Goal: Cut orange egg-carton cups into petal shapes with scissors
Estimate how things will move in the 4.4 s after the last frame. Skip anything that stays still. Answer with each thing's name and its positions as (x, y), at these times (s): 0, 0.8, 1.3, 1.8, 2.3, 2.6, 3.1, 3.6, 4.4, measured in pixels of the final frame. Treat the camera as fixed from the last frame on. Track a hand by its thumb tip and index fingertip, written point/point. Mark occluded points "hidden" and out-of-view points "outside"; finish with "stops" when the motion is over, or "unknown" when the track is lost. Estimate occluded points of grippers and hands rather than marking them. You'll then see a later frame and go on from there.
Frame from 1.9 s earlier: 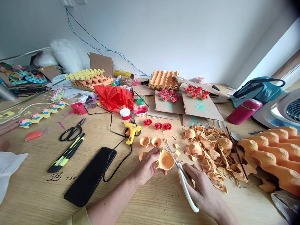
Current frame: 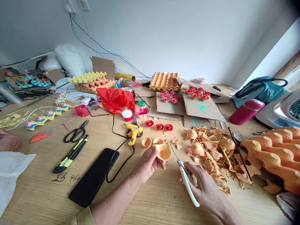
white-handled scissors: (182, 167) (181, 169) (180, 170) (180, 170) (181, 166) (189, 163) (195, 161) (191, 162) (182, 167)
wide orange egg-carton cup: (164, 153) (166, 159) (164, 158) (165, 162) (162, 157) (167, 162) (181, 184) (169, 155) (168, 155)
left hand: (159, 149)/(163, 151) (162, 155)/(166, 154) (159, 150)/(162, 154) (161, 154)/(164, 155) (161, 149)/(169, 152) (173, 176)/(172, 157) (182, 199)/(186, 181) (165, 158)/(169, 151) (166, 159)/(167, 150)
right hand: (180, 177)/(186, 181) (180, 179)/(187, 185) (179, 178)/(188, 186) (178, 180)/(187, 186) (179, 173)/(190, 182) (185, 169)/(189, 177) (190, 169)/(189, 170) (187, 171)/(188, 173) (181, 176)/(184, 179)

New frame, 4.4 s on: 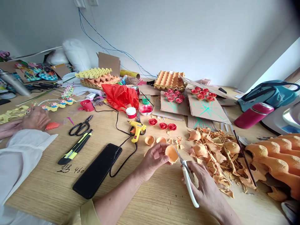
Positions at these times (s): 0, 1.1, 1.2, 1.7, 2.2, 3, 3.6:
white-handled scissors: (185, 167) (185, 167) (184, 167) (185, 169) (184, 168) (195, 158) (200, 155)
wide orange egg-carton cup: (172, 154) (170, 153) (172, 156) (172, 157) (173, 160) (181, 172) (175, 156)
left hand: (170, 158)/(171, 149) (167, 153)/(169, 148) (169, 156)/(171, 151) (168, 155)/(171, 152) (170, 156)/(172, 155) (179, 171)/(180, 165) (171, 157)/(175, 146)
right hand: (183, 175)/(186, 179) (182, 176)/(191, 184) (182, 176)/(189, 182) (182, 177)/(193, 185) (181, 177)/(188, 183) (185, 168)/(186, 167) (189, 165)/(189, 161)

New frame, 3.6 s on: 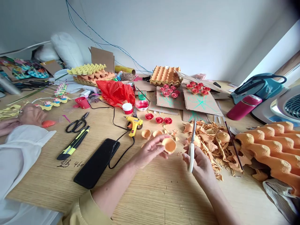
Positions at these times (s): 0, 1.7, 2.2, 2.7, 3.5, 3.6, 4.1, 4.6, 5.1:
white-handled scissors: (192, 145) (181, 149) (181, 150) (183, 148) stops
wide orange egg-carton cup: (169, 146) (156, 161) (156, 161) (156, 161) (159, 157) (161, 154) (163, 149) stops
small orange egg-carton cup: (157, 134) (157, 134) (157, 134) (157, 134) (157, 134) (157, 134) (159, 134) (161, 136) (164, 148)
right hand: (182, 154)/(183, 150) (176, 158)/(180, 161) (175, 160)/(179, 161) (177, 158)/(180, 160) (178, 159)/(181, 161) (178, 159)/(181, 161) (179, 157)/(181, 159) (179, 158)/(181, 159) (178, 158)/(182, 162)

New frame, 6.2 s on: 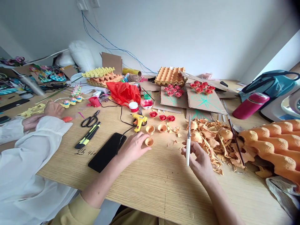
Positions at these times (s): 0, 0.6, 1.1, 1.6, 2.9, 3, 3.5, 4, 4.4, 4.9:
white-handled scissors: (188, 140) (187, 141) (184, 143) (182, 144) (191, 141) (201, 140) (278, 148) (191, 146) (189, 144) (187, 139)
small orange egg-carton cup: (149, 142) (146, 141) (148, 143) (153, 144) (148, 144) (149, 144) (149, 145) (149, 145) (170, 130) (172, 135)
left hand: (149, 147)/(150, 138) (147, 147)/(147, 140) (150, 148)/(149, 140) (153, 144)/(158, 144) (150, 149)/(152, 135) (150, 147)/(152, 134) (143, 144)/(144, 137) (148, 151)/(150, 147) (169, 135)/(166, 135) (168, 136)/(168, 138)
right hand: (182, 149)/(185, 151) (181, 149)/(182, 146) (180, 152)/(181, 155) (179, 153)/(179, 154) (186, 149)/(186, 150) (195, 148)/(193, 146) (256, 150)/(246, 145) (187, 153)/(189, 157) (186, 150)/(190, 154) (186, 144)/(184, 148)

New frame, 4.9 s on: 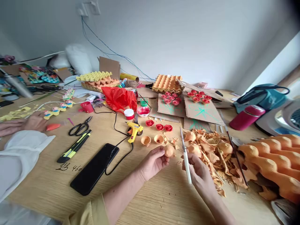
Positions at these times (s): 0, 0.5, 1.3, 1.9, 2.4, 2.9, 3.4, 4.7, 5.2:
white-handled scissors: (185, 154) (180, 163) (174, 167) (173, 172) (171, 173) (175, 167) (174, 167) (178, 167) (178, 167)
small orange egg-carton cup: (169, 151) (162, 142) (160, 141) (161, 144) (157, 142) (161, 144) (164, 148) (164, 148) (166, 151)
left hand: (165, 151)/(164, 153) (159, 145)/(159, 144) (156, 142)/(157, 144) (156, 143)/(158, 144) (152, 141)/(153, 141) (156, 144)/(156, 143) (160, 146)/(162, 147) (162, 148)/(162, 149) (165, 153)/(164, 151)
right hand: (184, 161)/(182, 164) (177, 171)/(176, 172) (173, 180)/(172, 181) (173, 181)/(171, 186) (172, 184)/(168, 183) (175, 180)/(170, 181) (175, 180)/(167, 176) (177, 182)/(174, 184) (177, 180)/(173, 177)

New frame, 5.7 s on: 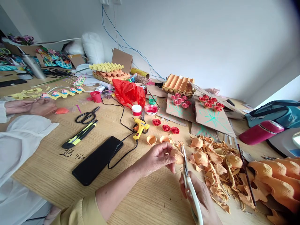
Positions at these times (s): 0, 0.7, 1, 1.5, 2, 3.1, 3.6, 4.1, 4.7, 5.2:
white-handled scissors: (187, 174) (185, 175) (185, 175) (185, 174) (185, 175) (187, 172) (184, 171) (178, 175) stops
small orange egg-carton cup: (177, 156) (175, 154) (175, 156) (175, 156) (174, 155) (172, 150) (167, 141) (171, 144) stops
left hand: (178, 159)/(175, 156) (176, 157)/(180, 149) (176, 158)/(179, 151) (177, 157)/(180, 150) (176, 158)/(179, 150) (175, 153)/(169, 152) (163, 140)/(163, 140) (167, 145)/(165, 146) (169, 147)/(168, 149) (170, 148)/(171, 150)
right hand: (185, 188)/(182, 191) (183, 187)/(182, 192) (185, 189)/(178, 188) (184, 189)/(179, 189) (184, 190)/(179, 191) (184, 184)/(181, 187) (181, 184)/(179, 190) (177, 188)/(174, 192) (178, 188)/(176, 193) (175, 185)/(176, 194)

